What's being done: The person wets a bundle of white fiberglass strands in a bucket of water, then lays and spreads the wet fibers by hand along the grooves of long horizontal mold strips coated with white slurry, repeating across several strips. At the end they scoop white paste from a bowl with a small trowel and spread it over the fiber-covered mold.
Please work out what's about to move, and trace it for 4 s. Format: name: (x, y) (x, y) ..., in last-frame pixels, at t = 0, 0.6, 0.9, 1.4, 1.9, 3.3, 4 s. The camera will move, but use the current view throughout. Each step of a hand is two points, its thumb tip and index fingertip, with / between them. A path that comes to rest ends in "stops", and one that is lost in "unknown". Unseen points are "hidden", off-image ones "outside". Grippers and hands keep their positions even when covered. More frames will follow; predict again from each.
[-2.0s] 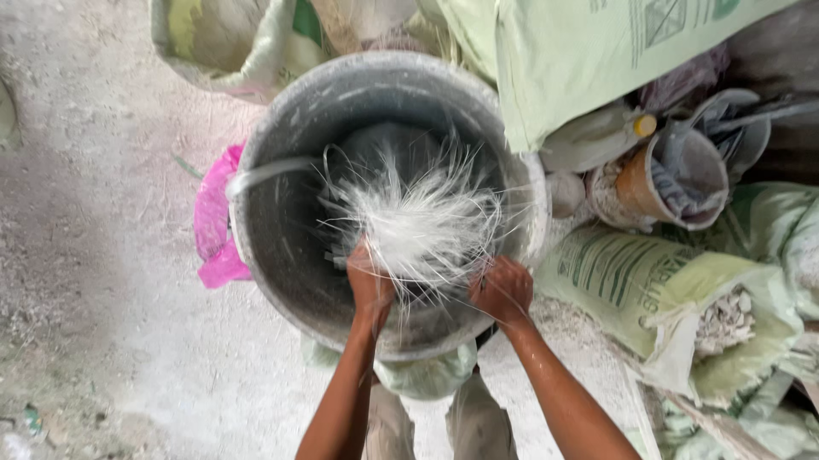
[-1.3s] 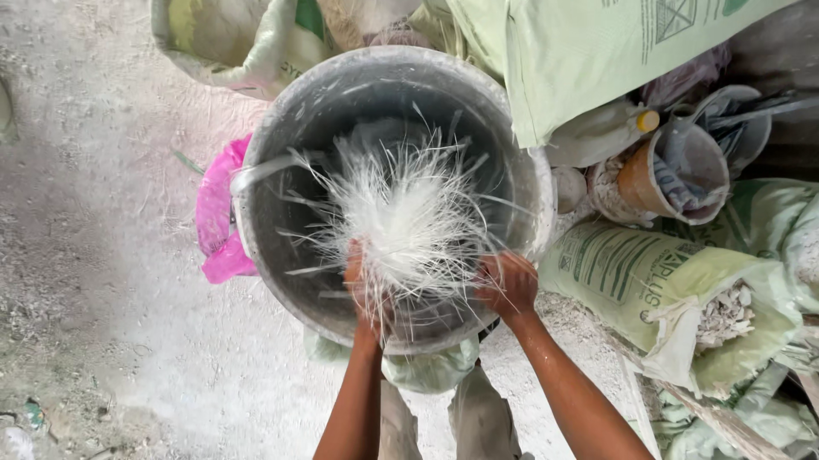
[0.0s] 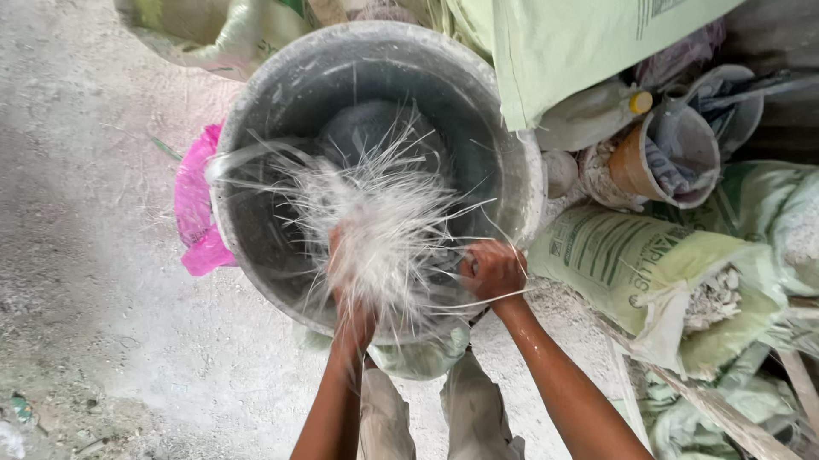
bundle of white fiberglass strands: (379, 233) (399, 242) (409, 234) (370, 215) (384, 169) (376, 127) (371, 203)
left hand: (377, 253)/(370, 227) (390, 236)/(382, 205) (405, 231)/(402, 201) (365, 209)/(331, 171) (478, 250)/(500, 229) (367, 177)/(359, 156) (349, 231)/(342, 205)

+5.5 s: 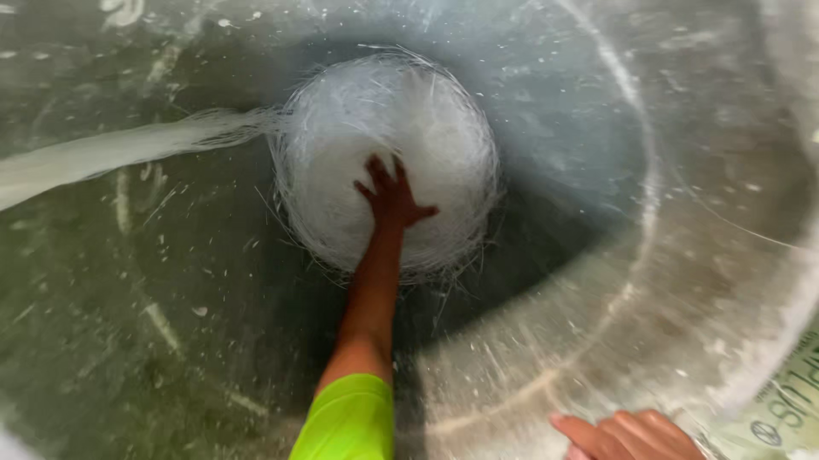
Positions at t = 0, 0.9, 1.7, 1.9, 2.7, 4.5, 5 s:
bundle of white fiberglass strands: (385, 160) (455, 256) hidden hidden hidden outside outside
left hand: (438, 210)/(390, 150) (377, 236)/(410, 194) unknown
right hand: (577, 431)/(564, 416) (525, 422)/(490, 412) unknown

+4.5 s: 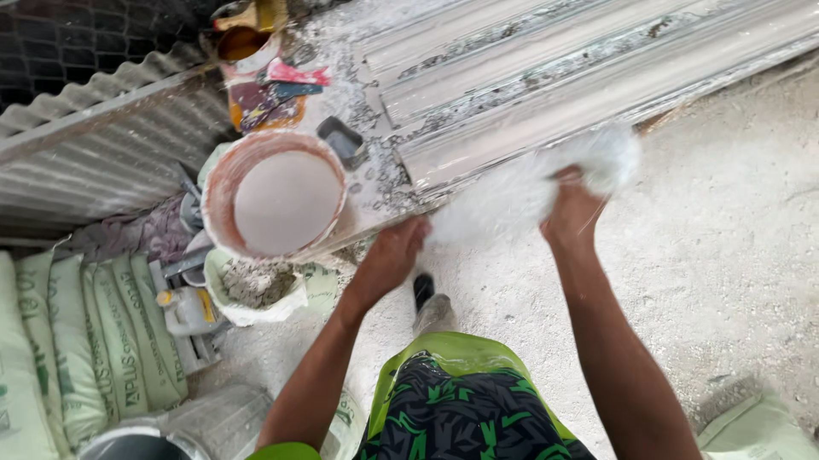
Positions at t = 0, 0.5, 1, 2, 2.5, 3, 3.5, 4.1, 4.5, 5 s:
bundle of white fiberglass strands: (544, 181) (601, 132) (676, 67) (570, 112) (687, 58) (686, 10) (650, 56) (679, 38) (696, 45) (777, 10)
left hand: (428, 227)/(429, 223) (412, 161)/(415, 157) (404, 156)/(394, 145) (478, 136)/(475, 129) (412, 178)/(394, 168) (468, 150)/(469, 147) (524, 139)/(522, 135) (585, 120)/(586, 118) (569, 117)/(555, 114) (527, 126)/(508, 123)

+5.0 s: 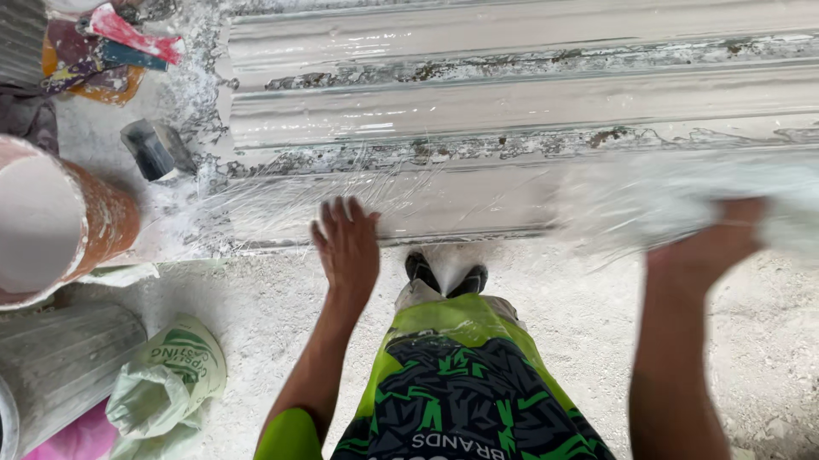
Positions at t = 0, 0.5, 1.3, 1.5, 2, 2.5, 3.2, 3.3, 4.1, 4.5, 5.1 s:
bundle of white fiberglass strands: (710, 198) (734, 175) (621, 203) (767, 155) (702, 174) (713, 188) outside outside outside outside outside
left hand: (381, 214)/(364, 200) (379, 215)/(370, 211) (501, 241)/(496, 222) (496, 235)/(507, 225) (602, 238)/(610, 230) (627, 236)/(621, 230) (645, 248)/(642, 235) (602, 227)/(604, 217) (696, 215)/(680, 201) (637, 220)/(619, 226) (652, 203)/(649, 202)
right hand: (760, 198)/(738, 170) outside/(800, 149) (700, 194)/(664, 167) outside/(781, 124) (766, 159)/(742, 145) (749, 178)/(752, 153) outside outside outside outside outside

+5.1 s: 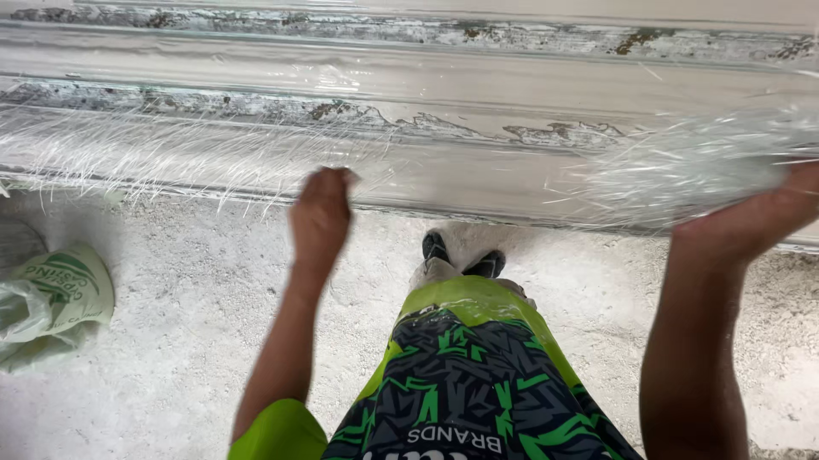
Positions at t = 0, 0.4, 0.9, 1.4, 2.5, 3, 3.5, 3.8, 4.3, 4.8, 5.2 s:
bundle of white fiberglass strands: (723, 160) (572, 192) (727, 202) (795, 211) outside outside (746, 204) outside outside outside outside
left hand: (345, 182)/(350, 181) (449, 221)/(448, 204) (419, 197)/(407, 180) (428, 197)/(418, 181) (522, 214)/(521, 212) (607, 227)/(613, 222) (658, 237)/(657, 229) (572, 207)/(568, 196) (621, 218)/(624, 216) (636, 247)/(652, 233) (596, 203)/(578, 183)
right hand: outside/(798, 129) (612, 174)/(612, 155) (797, 227)/(774, 183) outside outside outside/(818, 175) (789, 197)/(746, 182) outside outside outside outside

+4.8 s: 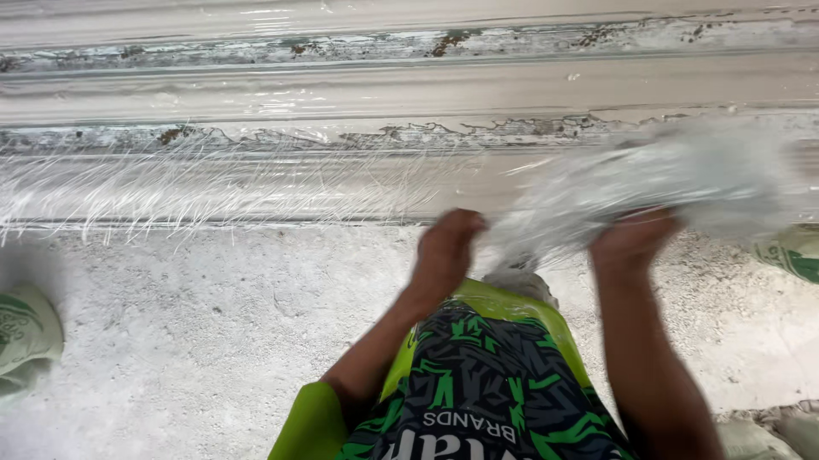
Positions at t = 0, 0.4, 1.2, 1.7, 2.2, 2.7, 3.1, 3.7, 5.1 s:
bundle of white fiberglass strands: (646, 185) (672, 166) (676, 173) (782, 158) outside outside (694, 176) (784, 188) outside
left hand: (464, 236)/(471, 222) (420, 199)/(402, 181) (629, 229)/(621, 206) (560, 204)/(543, 181) (552, 203)/(539, 199) (510, 202)/(517, 197) (637, 228)/(633, 215) (706, 229)/(688, 209) outside/(801, 185)
right hand: (683, 182)/(651, 164) (700, 162)/(661, 158) (711, 167)/(676, 168) (805, 161)/(762, 145) outside outside (738, 190)/(700, 175) outside/(804, 184) outside

